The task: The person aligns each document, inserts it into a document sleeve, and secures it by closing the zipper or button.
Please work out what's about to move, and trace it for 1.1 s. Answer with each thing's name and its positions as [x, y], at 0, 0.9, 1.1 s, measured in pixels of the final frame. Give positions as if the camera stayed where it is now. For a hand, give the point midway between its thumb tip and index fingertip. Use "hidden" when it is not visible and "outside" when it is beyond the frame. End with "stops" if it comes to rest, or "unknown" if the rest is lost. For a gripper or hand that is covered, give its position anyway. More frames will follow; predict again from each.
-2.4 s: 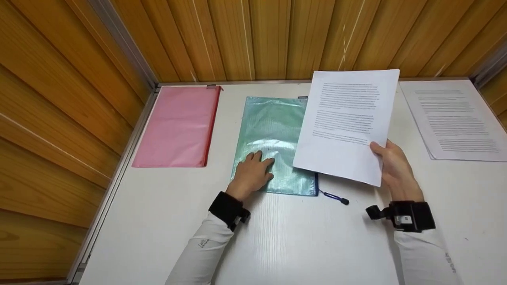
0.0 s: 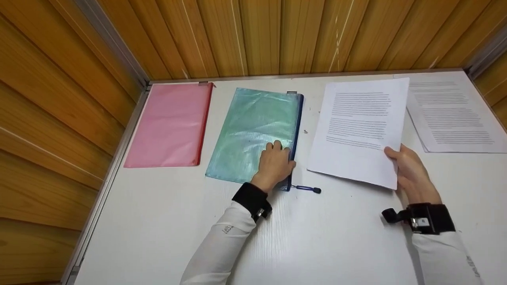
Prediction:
printed white paper document: [359, 131] [353, 138] [352, 139]

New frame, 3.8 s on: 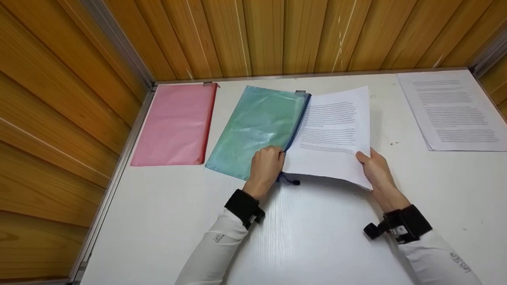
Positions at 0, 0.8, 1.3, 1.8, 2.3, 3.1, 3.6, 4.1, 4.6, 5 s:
printed white paper document: [330, 135] [329, 136] [328, 134] [329, 135] [326, 137] [314, 142] [314, 144] [313, 145] [304, 141] [299, 139]
right hand: [362, 149] [359, 154] [361, 152] [362, 150] [356, 151] [343, 153] [346, 156] [352, 160] [342, 157] [336, 155]

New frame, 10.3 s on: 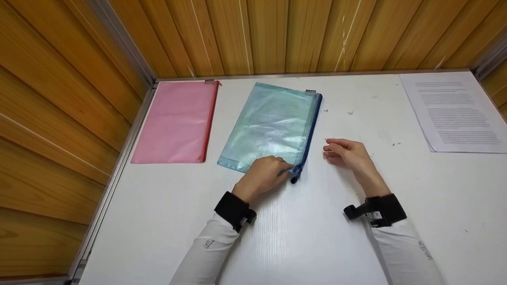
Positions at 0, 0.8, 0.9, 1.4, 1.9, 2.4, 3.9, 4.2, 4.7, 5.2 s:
green translucent zipper document sleeve: [272, 130] [273, 126] [273, 126] [273, 125] [273, 125] [272, 125] [284, 123] [287, 122] [295, 121] [299, 122]
printed white paper document: [273, 129] [274, 125] [274, 125] [274, 124] [273, 124] [273, 124] [285, 123] [288, 122] [296, 121] [300, 122]
left hand: [295, 174] [296, 152] [297, 152] [294, 151] [292, 152] [293, 157] [285, 154] [281, 152] [272, 148] [268, 147]
right hand: [332, 145] [315, 155] [312, 157] [300, 163] [301, 161] [310, 156] [332, 149] [335, 148] [345, 145] [354, 145]

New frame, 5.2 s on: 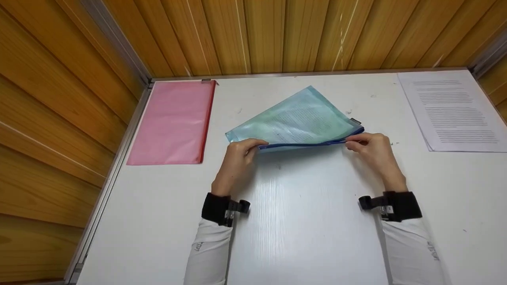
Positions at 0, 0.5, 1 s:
left hand: [267, 148] [249, 143] [245, 141]
right hand: [352, 145] [374, 140] [384, 139]

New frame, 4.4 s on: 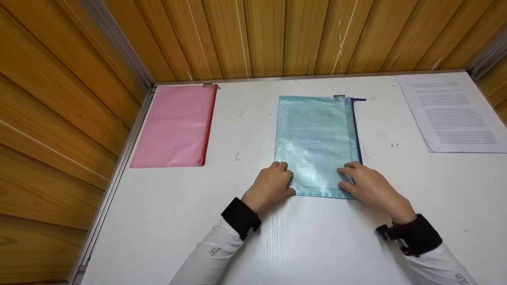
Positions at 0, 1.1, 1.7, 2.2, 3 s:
green translucent zipper document sleeve: [318, 145] [332, 139] [340, 136] [345, 132] [352, 128]
printed white paper document: [316, 143] [331, 136] [338, 134] [343, 130] [351, 125]
left hand: [295, 190] [313, 184] [320, 181] [327, 176] [333, 166]
right hand: [342, 180] [357, 172] [363, 169] [370, 165] [378, 159]

